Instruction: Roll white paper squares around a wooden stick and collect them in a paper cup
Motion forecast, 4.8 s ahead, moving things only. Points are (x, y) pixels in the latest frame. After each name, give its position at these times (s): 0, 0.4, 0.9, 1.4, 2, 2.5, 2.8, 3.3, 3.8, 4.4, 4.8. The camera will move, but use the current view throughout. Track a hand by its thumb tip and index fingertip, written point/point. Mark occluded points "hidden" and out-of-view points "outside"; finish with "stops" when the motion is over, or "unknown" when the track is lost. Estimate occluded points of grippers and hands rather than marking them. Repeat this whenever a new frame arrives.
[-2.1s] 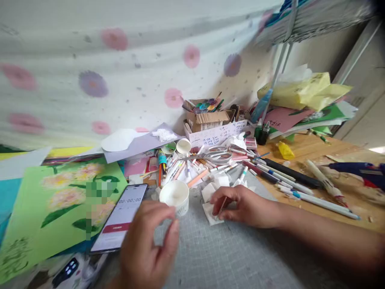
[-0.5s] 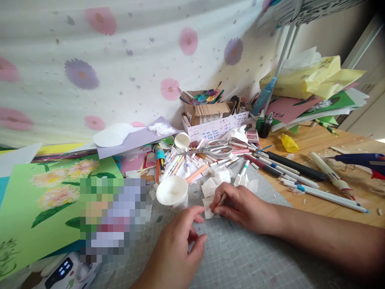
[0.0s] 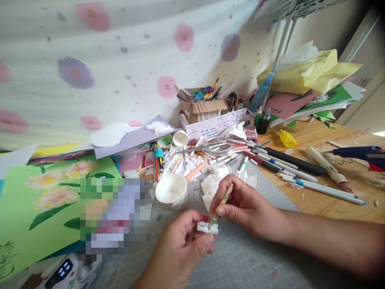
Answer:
flat wooden stick with green print: (221, 206) (223, 204) (224, 204) (223, 205) (223, 205) (223, 205) (223, 205) (223, 206) (224, 211) (227, 213) (226, 217)
small stack of white paper squares: (208, 228) (211, 232) (213, 238) (213, 239) (213, 239) (214, 239) (214, 240) (214, 240) (212, 240) stops
left hand: (213, 232)/(211, 225) (213, 231)/(208, 238) (211, 235)/(209, 244) (211, 237)/(208, 247) (210, 236)/(208, 247) (212, 237)/(209, 246) (211, 238)/(210, 248) (210, 237)/(210, 247) (209, 237)/(210, 247) (213, 247)/(218, 237) (212, 245)/(216, 237)
right hand: (219, 212)/(222, 201) (220, 207)/(223, 195) (221, 210)/(223, 200) (220, 208)/(223, 199) (220, 209)/(224, 201) (220, 209)/(224, 200) (220, 210)/(224, 202) (219, 210)/(223, 202) (218, 218)/(222, 209) (219, 221)/(224, 212) (220, 224)/(223, 217)

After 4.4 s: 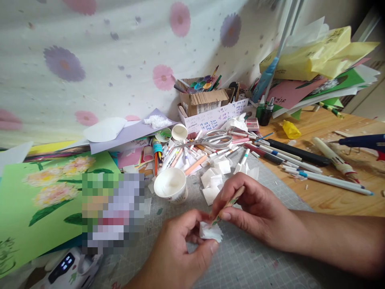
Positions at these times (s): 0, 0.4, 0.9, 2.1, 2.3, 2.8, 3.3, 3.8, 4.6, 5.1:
flat wooden stick with green print: (227, 206) (227, 211) (227, 214) (229, 211) (228, 211) (227, 213) (228, 205) (229, 190) (232, 170) (217, 186)
small stack of white paper squares: (211, 232) (210, 231) (211, 232) (212, 227) (211, 228) (213, 229) (212, 228) (208, 224) (217, 236) (203, 230)
left hand: (214, 240)/(219, 230) (212, 238)/(216, 230) (214, 240)/(219, 226) (208, 230)/(219, 216) (209, 228)/(219, 216) (210, 223)/(219, 217) (210, 228)/(218, 218) (207, 223)/(204, 208) (208, 235)/(215, 238) (196, 220)/(201, 226)
right hand: (219, 215)/(224, 206) (220, 218)/(223, 211) (218, 223)/(222, 215) (222, 217)/(230, 212) (221, 221)/(229, 215) (219, 220)/(227, 214) (221, 211)/(228, 204) (223, 186)/(231, 182) (224, 167)/(235, 163) (208, 184)/(219, 180)

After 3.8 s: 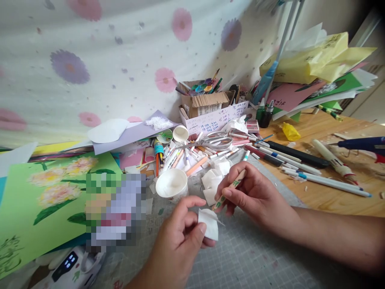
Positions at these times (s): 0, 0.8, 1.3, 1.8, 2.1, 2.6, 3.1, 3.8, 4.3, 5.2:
flat wooden stick with green print: (230, 190) (233, 171) (218, 186) (187, 158) (218, 182) (236, 205) (240, 208) stops
small stack of white paper squares: (209, 224) (217, 236) (204, 229) (208, 230) (205, 225) (208, 226) (215, 238) (215, 245) stops
left hand: (208, 223)/(205, 208) (209, 235)/(216, 237) (197, 220)/(203, 226) (207, 218)/(206, 228) (208, 214)/(203, 223) (211, 219)/(210, 221) (218, 229)/(216, 236) (217, 229)/(215, 242) stops
right hand: (224, 186)/(232, 183) (224, 168)/(235, 165) (210, 184)/(220, 180) (179, 159)/(189, 154) (210, 188)/(214, 183) (227, 216)/(229, 221) (229, 224)/(232, 222) stops

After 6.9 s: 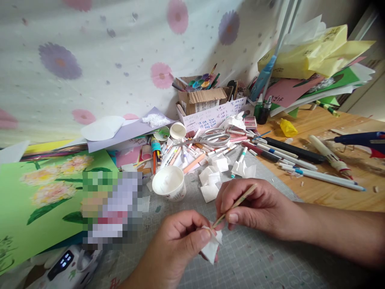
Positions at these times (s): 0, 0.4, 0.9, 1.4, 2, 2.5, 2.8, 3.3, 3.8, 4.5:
flat wooden stick with green print: (234, 206) (234, 206) (234, 207) (235, 211) (235, 212) (234, 211) (233, 211) (233, 211) (232, 206) (188, 162)
small stack of white paper squares: (211, 246) (211, 246) (211, 245) (210, 241) (209, 239) (211, 239) (211, 240) (208, 234) (202, 225) (199, 215)
left hand: (213, 230)/(211, 242) (214, 228)/(212, 241) (213, 228)/(212, 240) (213, 224)/(213, 238) (210, 226)/(211, 239) (211, 223)/(210, 236) (211, 226)/(208, 237) (205, 224)/(200, 234) (201, 218)/(197, 231) (197, 212)/(196, 227)
right hand: (224, 221)/(229, 218) (225, 219)/(229, 217) (226, 223)/(230, 221) (225, 225)/(228, 225) (225, 228)/(228, 228) (223, 225)/(227, 227) (223, 226)/(224, 226) (221, 223)/(222, 226) (217, 214)/(217, 220) (174, 169)/(178, 169)

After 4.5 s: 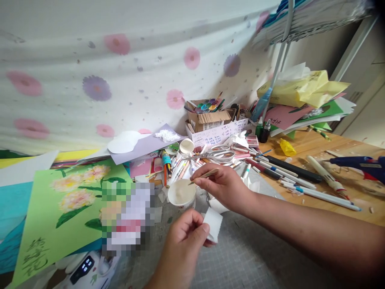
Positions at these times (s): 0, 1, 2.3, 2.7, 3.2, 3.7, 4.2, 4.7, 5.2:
flat wooden stick with green print: (203, 177) (236, 209) (237, 215) (237, 219) (240, 225) (236, 211) (235, 196) (214, 168) (206, 175)
small stack of white paper squares: (212, 224) (221, 237) (225, 247) (225, 249) (224, 251) (221, 241) (221, 247) (195, 224) (179, 207)
thin translucent white paper square: hidden hidden hidden hidden hidden (215, 227) (217, 225) (192, 189) (184, 188)
left hand: (210, 221)/(210, 235) (218, 226)/(216, 229) (225, 234)/(222, 242) (224, 238)/(220, 239) (226, 236)/(215, 236) (217, 236)/(214, 225) (211, 239)/(220, 245) (192, 208)/(190, 213) (178, 196)/(172, 188)
right hand: (193, 182)/(195, 182) (230, 217)/(231, 220) (230, 229)/(231, 228) (229, 232)/(228, 231) (230, 240)/(229, 243) (226, 220)/(228, 222) (226, 201)/(226, 203) (204, 169)/(208, 172) (199, 179)/(199, 182)

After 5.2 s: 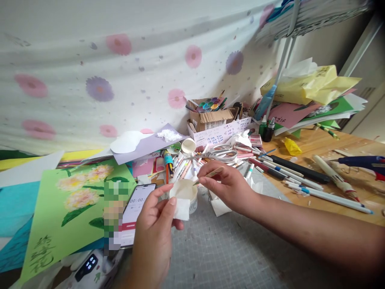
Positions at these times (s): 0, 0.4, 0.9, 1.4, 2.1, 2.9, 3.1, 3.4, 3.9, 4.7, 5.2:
flat wooden stick with green print: (208, 176) (262, 221) (256, 220) (253, 224) (250, 226) (246, 219) stops
small stack of white paper squares: (181, 208) (219, 232) (226, 237) (224, 238) (222, 240) (226, 248) (227, 250) (226, 250) (225, 253) stops
left hand: (179, 196)/(174, 188) (213, 233)/(217, 226) (226, 238)/(223, 234) (226, 240)/(221, 231) (226, 243)/(221, 231) (227, 239)/(224, 245) (226, 236)/(223, 245) (228, 240)/(223, 246) (226, 236)/(220, 247) (224, 237)/(221, 249) (222, 240)/(221, 250)
right hand: (200, 179)/(201, 182) (252, 228)/(251, 228) (246, 228)/(248, 228) (245, 238)/(244, 237) (241, 238)/(241, 239) (238, 228)/(239, 231) (239, 232)/(239, 234) (237, 228)/(240, 232) (236, 230)/(236, 233) (236, 229)/(236, 232) (237, 232)/(238, 235)

